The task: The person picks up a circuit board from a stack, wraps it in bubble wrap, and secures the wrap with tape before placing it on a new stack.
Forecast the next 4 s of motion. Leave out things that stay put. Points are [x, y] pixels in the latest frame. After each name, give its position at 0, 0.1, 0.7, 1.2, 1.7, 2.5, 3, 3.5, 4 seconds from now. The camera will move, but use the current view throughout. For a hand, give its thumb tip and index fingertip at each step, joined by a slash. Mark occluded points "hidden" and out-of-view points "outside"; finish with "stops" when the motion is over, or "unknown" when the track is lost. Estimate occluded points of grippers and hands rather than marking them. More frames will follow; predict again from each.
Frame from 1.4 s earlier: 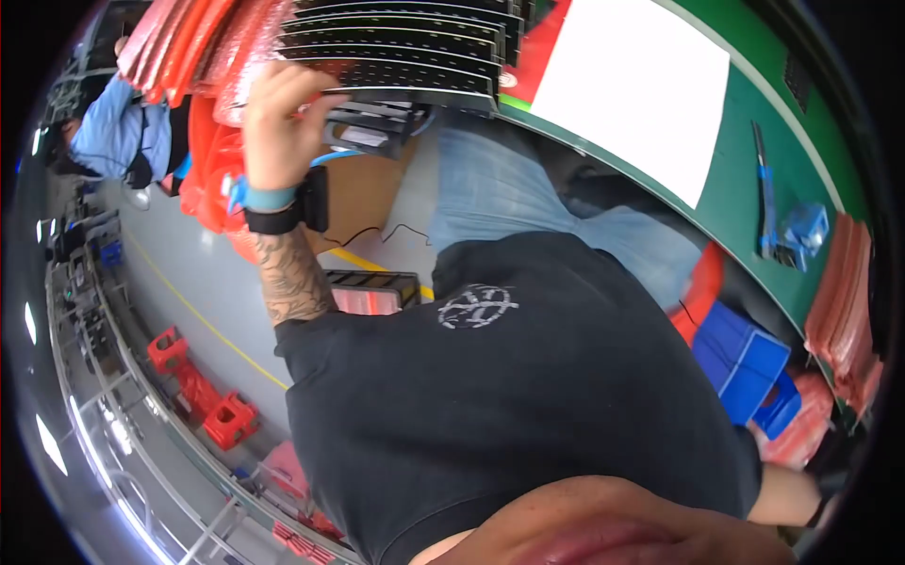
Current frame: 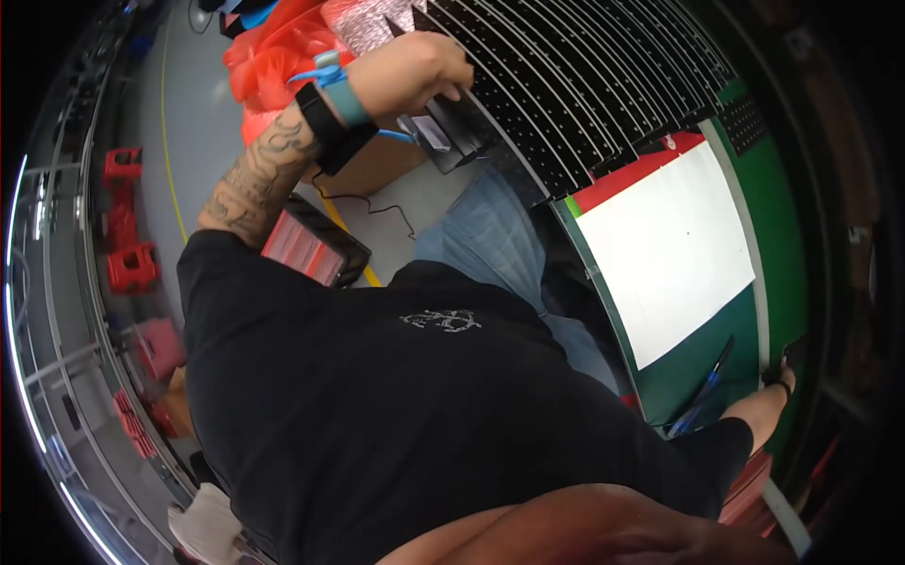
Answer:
black circuit board: [795, 353] [795, 352] [827, 371] [755, 215] [436, 113] [441, 100] [445, 93] [465, 119] [465, 119]
left hand: [455, 88]/[461, 82] [458, 88]/[466, 80] [468, 83]/[481, 68] [403, 72]/[374, 32] [389, 32]/[380, 8] [398, 21]/[392, 6] [393, 14]/[391, 2] [331, 31]/[325, 20] [471, 299]/[496, 296]
right hand: [797, 368]/[792, 370] [794, 371]/[788, 370] [826, 386]/[828, 376] [753, 358]/[781, 335] [538, 192]/[527, 158] [531, 185]/[524, 149] [524, 192]/[519, 142] [565, 349]/[578, 327] [568, 364]/[560, 349]

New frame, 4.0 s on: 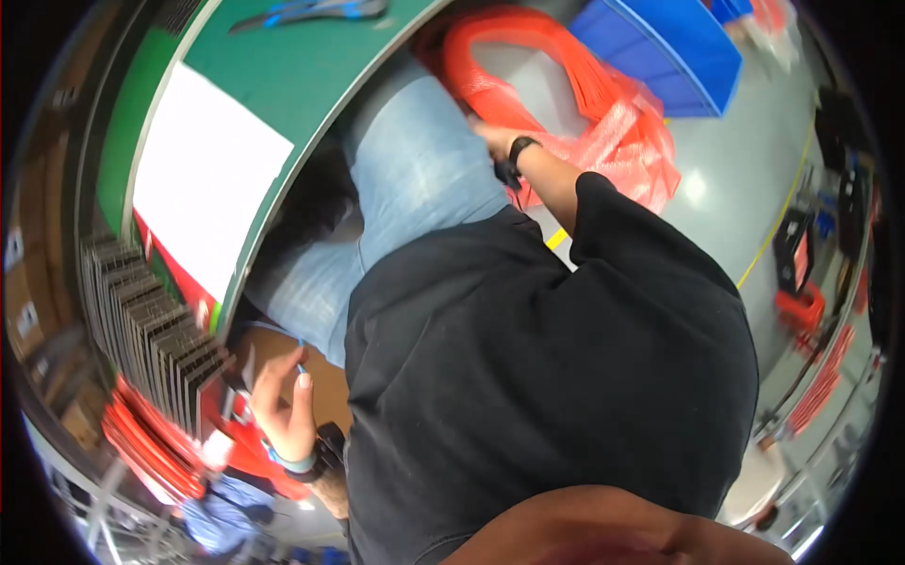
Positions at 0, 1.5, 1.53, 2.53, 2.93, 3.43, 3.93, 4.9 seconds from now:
pink bubble wrap strip: hidden [501, 148] [502, 146] [485, 115] [457, 71] [630, 22] [682, 36] [577, 29]
left hand: [303, 374]/[297, 349] [319, 269]/[318, 263] [318, 268]/[317, 262] [315, 228]/[312, 223] [308, 280]/[307, 271] [375, 216]/[385, 194] outside unknown
right hand: [459, 128]/[451, 139] [525, 155]/[526, 153] [533, 154]/[535, 153] [503, 115]/[502, 108] [461, 65]/[464, 65] [649, 41]/[650, 41] unknown

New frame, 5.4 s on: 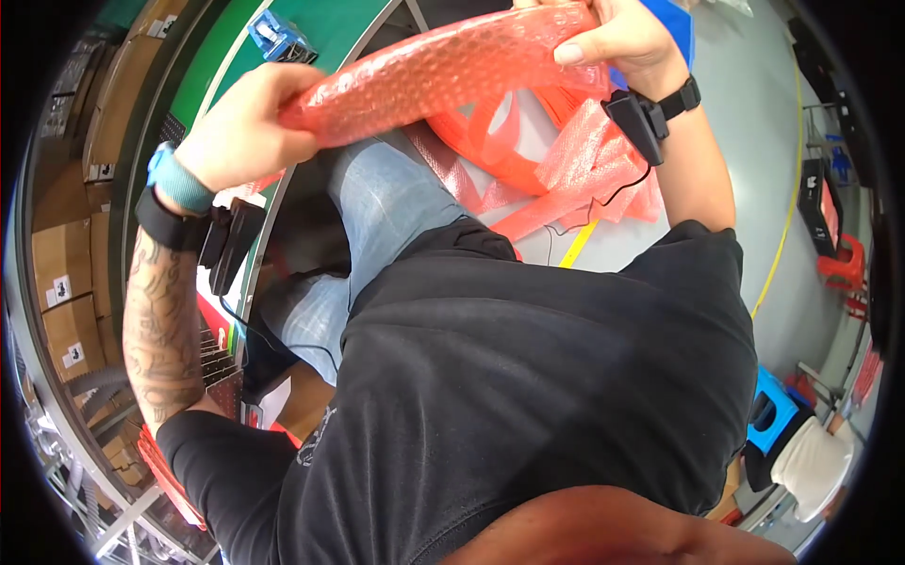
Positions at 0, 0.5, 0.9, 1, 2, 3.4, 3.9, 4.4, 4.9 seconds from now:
black circuit board: [239, 4] [239, 4] [239, 4] [239, 4] outside hidden hidden hidden hidden
black circuit board: [175, 38] [175, 38] [175, 38] [175, 38] [175, 38] [175, 38] [175, 38] [175, 38] [244, 15]
pink bubble wrap strip: [445, 71] [282, 9] [299, 53] [327, 99] [270, 204] [291, 217] [295, 208] [303, 207] [307, 217]
left hand: [303, 134]/[324, 107] [122, 187]/[126, 149] [136, 253]/[144, 215] [145, 253]/[154, 217] [198, 221]/[187, 216] [234, 246]/[227, 240] [234, 243]/[227, 240] [234, 247]/[227, 242] [237, 254]/[231, 250]
right hand: [565, 71]/[576, 18] outside outside outside outside unknown

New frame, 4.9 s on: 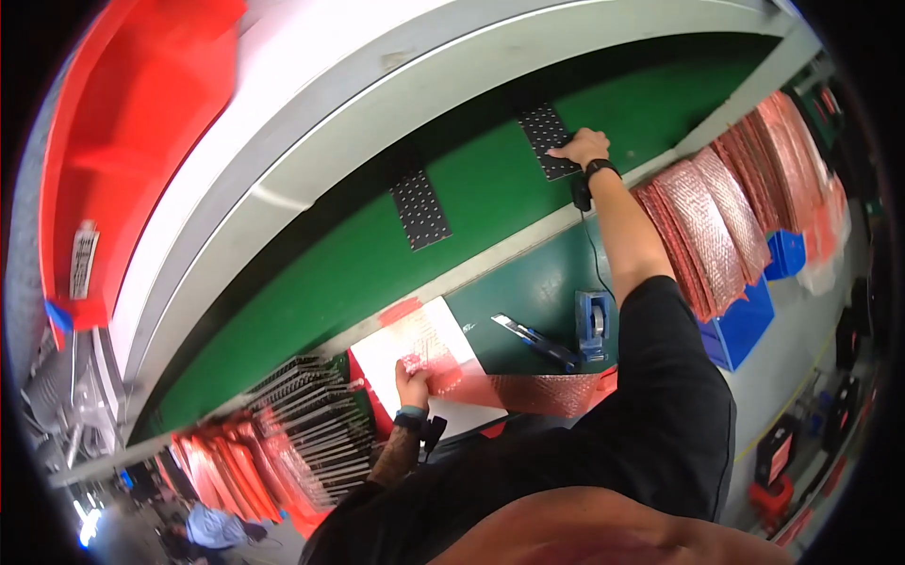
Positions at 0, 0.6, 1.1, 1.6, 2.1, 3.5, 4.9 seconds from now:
black circuit board: [549, 141] [762, 316] outside hidden hidden hidden hidden
black circuit board: [419, 208] [419, 208] [419, 208] [478, 170] [512, 153] [462, 442] [516, 516]
pink bubble wrap strip: [506, 393] [506, 376] [513, 374] [499, 379] [488, 395] [436, 417] [505, 458]
left hand: [424, 371]/[412, 356] [434, 358]/[420, 340] [435, 358]/[420, 340] [435, 379]/[424, 363] [445, 393]/[426, 373] [474, 448]/[481, 434] [485, 453]/[486, 451]
right hand: [553, 154]/[586, 140] [795, 389]/[793, 322] outside [470, 178]/[490, 166] [541, 128]/[540, 112] [497, 434]/[492, 404] unknown

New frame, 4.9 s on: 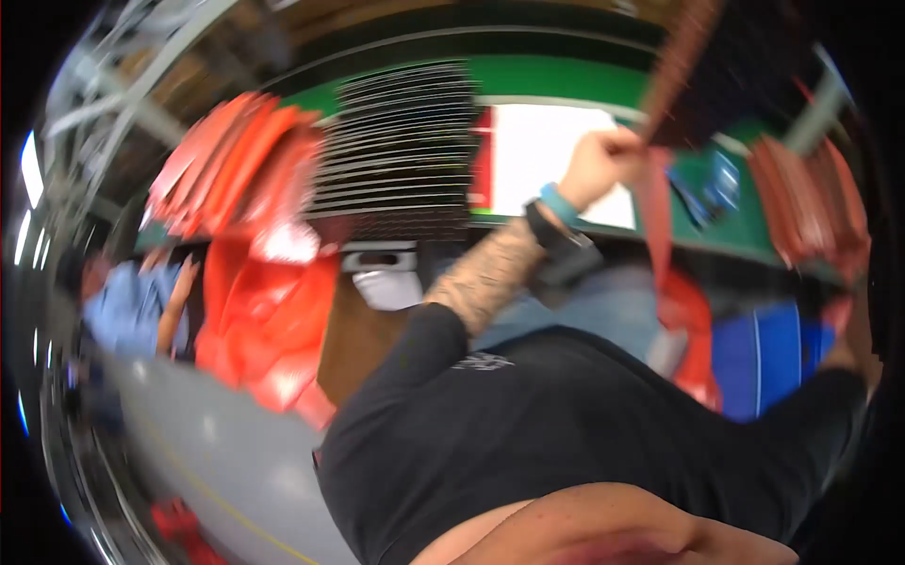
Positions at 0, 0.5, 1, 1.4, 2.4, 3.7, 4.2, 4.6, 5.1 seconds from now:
black circuit board: hidden hidden hidden hidden hidden hidden hidden [672, 4] [577, 143]
black circuit board: [728, 64] [748, 87] [629, 55] [579, 107] [580, 146] [579, 155] [574, 154] stops
pink bubble wrap strip: [653, 191] [697, 205] [643, 178] [616, 198] [577, 237] [572, 239] [565, 238] [582, 241] [590, 247]
left hand: [640, 164]/[643, 158] [698, 135]/[711, 131] [624, 142]/[637, 140] [577, 155]/[600, 148] [566, 201]/[585, 202] [562, 221]/[566, 207] [558, 216]/[560, 199] [563, 213]/[562, 196] [567, 217]/[574, 202]

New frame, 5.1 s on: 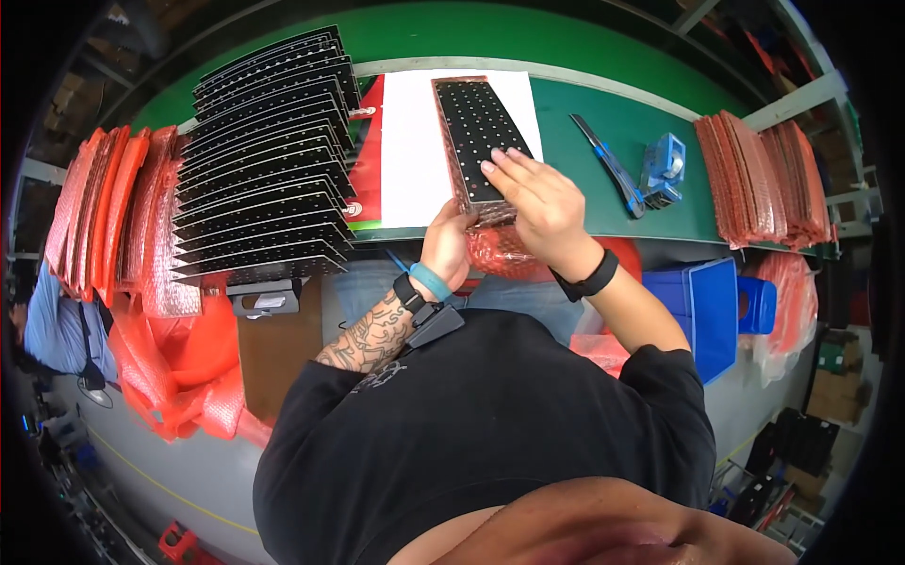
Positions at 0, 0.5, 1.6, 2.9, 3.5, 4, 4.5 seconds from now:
black circuit board: [484, 137] [478, 139] [502, 112] [480, 149] [482, 148] stops
black circuit board: [478, 147] [472, 150] [491, 115] [477, 154] [480, 153] [483, 156] [488, 153]
pink bubble wrap strip: [502, 247] [500, 248] [494, 248] [483, 233] [481, 235] [481, 240] [499, 237]
left hand: [473, 213]/[482, 191] [475, 219]/[479, 191] [475, 219]/[467, 180] [469, 193]/[481, 186] [463, 194]/[474, 186] [462, 197]/[474, 186] [469, 186]/[481, 178]
right hand: [524, 193]/[493, 169] [514, 192]/[488, 171] [535, 48]/[509, 13] [716, 36]/[716, 28] unknown

